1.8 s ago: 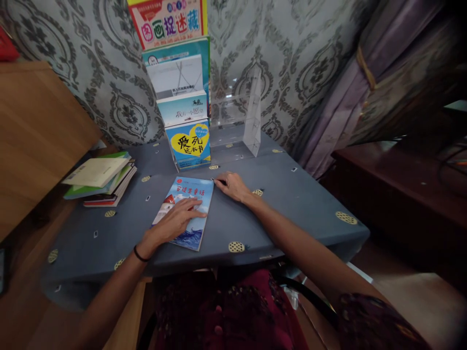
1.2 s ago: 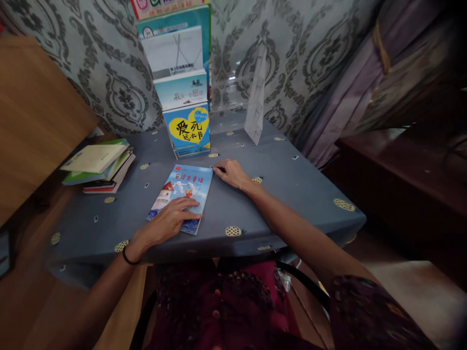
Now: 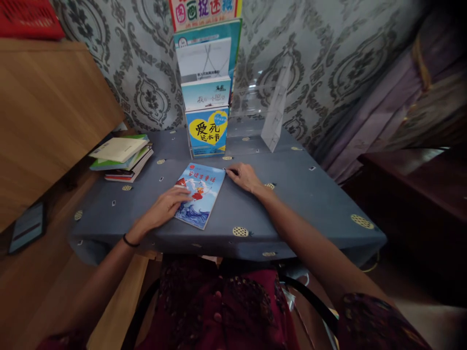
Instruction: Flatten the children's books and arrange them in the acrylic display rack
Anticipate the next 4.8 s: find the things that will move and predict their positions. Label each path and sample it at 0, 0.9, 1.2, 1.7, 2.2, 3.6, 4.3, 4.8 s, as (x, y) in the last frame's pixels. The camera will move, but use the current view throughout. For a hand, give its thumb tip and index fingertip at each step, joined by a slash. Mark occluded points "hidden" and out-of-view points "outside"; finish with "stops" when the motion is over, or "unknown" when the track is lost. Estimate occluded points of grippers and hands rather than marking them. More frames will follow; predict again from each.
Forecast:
blue fairy-tale book: (198, 193) (198, 193) (198, 193) (198, 193) (197, 190) (215, 180) (213, 192) (214, 190)
left hand: (181, 200)/(195, 201) (184, 186)/(192, 182) (182, 186)/(191, 183) (182, 186)/(187, 179) (182, 176)/(180, 171) (194, 202)/(211, 202) (192, 182)/(196, 178) (199, 179)/(202, 173)
right hand: (227, 171)/(225, 175) (193, 239)/(180, 229) (168, 238)/(161, 227) (189, 245)/(177, 233) (189, 246)/(181, 232) (214, 191)/(206, 174) (225, 183)/(219, 173) (225, 183)/(219, 172)

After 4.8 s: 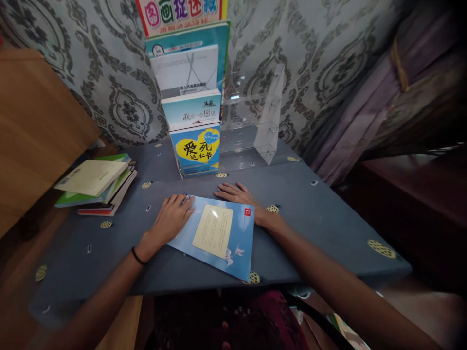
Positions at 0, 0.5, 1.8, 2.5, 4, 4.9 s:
blue fairy-tale book: (211, 232) (211, 232) (211, 232) (211, 232) (215, 234) (202, 217)
left hand: (192, 208)/(194, 199) (202, 211)/(201, 200) unknown
right hand: (223, 208)/(214, 195) (222, 207)/(214, 195) (222, 212)/(214, 194) (221, 208)/(215, 194) (224, 218)/(211, 203) (217, 212)/(210, 207)

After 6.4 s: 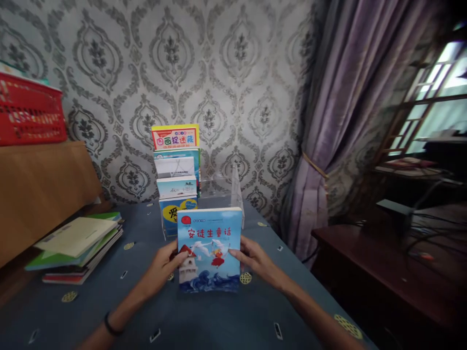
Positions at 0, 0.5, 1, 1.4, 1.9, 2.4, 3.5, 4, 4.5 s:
blue fairy-tale book: (209, 252) (242, 173) (234, 122) (228, 129) (227, 132) (226, 137) (221, 152) stops
left hand: (189, 249)/(193, 250) (222, 164)/(221, 155) (220, 111)/(218, 75) (216, 118)/(216, 93) (218, 125)/(216, 102) (216, 129)/(215, 107) (211, 134)/(211, 130) (213, 117)/(208, 123) (211, 130)/(207, 134)
right hand: (228, 251)/(221, 245) (261, 175)/(257, 173) (241, 129)/(243, 127) (236, 134)/(236, 131) (233, 137)/(235, 134) (233, 140)/(235, 138) (230, 152)/(230, 151) (231, 151)/(230, 151) (233, 150)/(232, 152)

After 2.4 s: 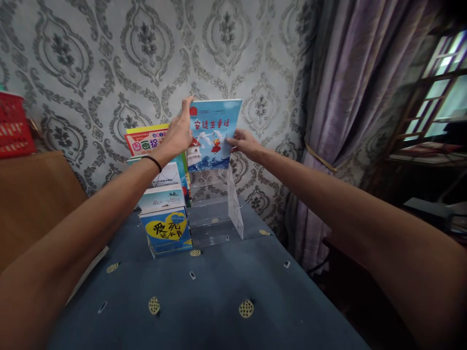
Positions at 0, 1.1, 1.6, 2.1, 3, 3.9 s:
blue fairy-tale book: (212, 136) (208, 154) stops
left hand: (198, 127)/(194, 101) (193, 134)/(194, 130) (192, 113)/(190, 121) (193, 129)/(191, 134) (186, 128)/(190, 129) (188, 128)/(192, 132)
right hand: (221, 139)/(224, 136) (220, 153)/(221, 152) (221, 152)/(221, 152) (223, 150)/(222, 153) stops

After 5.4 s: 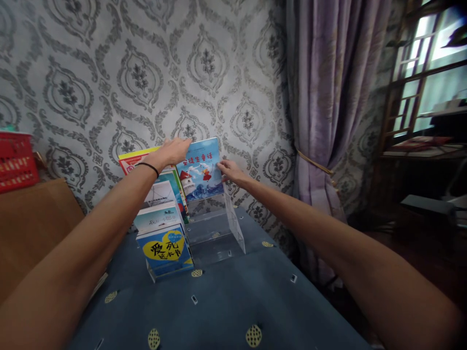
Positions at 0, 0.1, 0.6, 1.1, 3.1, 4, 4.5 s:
cream paperback book: hidden hidden hidden hidden hidden (34, 297) (22, 303)
right hand: (214, 164)/(216, 169) (214, 165)/(216, 169) (215, 165)/(216, 169) (215, 165)/(217, 169) (220, 170)/(221, 168) (189, 297)/(195, 308) (140, 331)/(152, 340)

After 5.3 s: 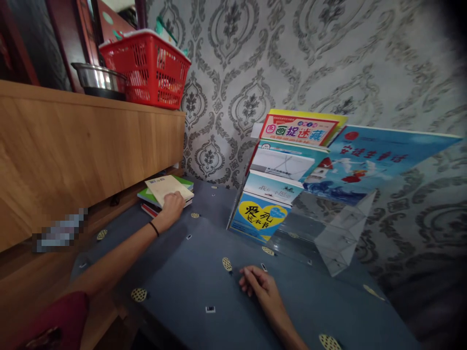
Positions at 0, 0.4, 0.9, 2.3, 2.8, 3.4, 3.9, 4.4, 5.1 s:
cream paperback book: (169, 190) (197, 227) (218, 264) (237, 280) (237, 280) (237, 280) (237, 280) (237, 280) (243, 287)
left hand: (180, 205)/(180, 204) (214, 260)/(217, 258) (238, 285)/(245, 274) (228, 265)/(234, 254) (216, 256)/(225, 247) (208, 248)/(217, 241) (213, 260)/(221, 250) (212, 296)/(229, 280) (222, 281)/(223, 287)
right hand: (243, 267)/(237, 275) (238, 253)/(223, 255) (243, 268)/(240, 261) (240, 277)/(248, 260) (248, 280)/(250, 261) (208, 278)/(211, 256) (241, 325)/(249, 284) (246, 327)/(251, 286) (276, 319)/(265, 302)

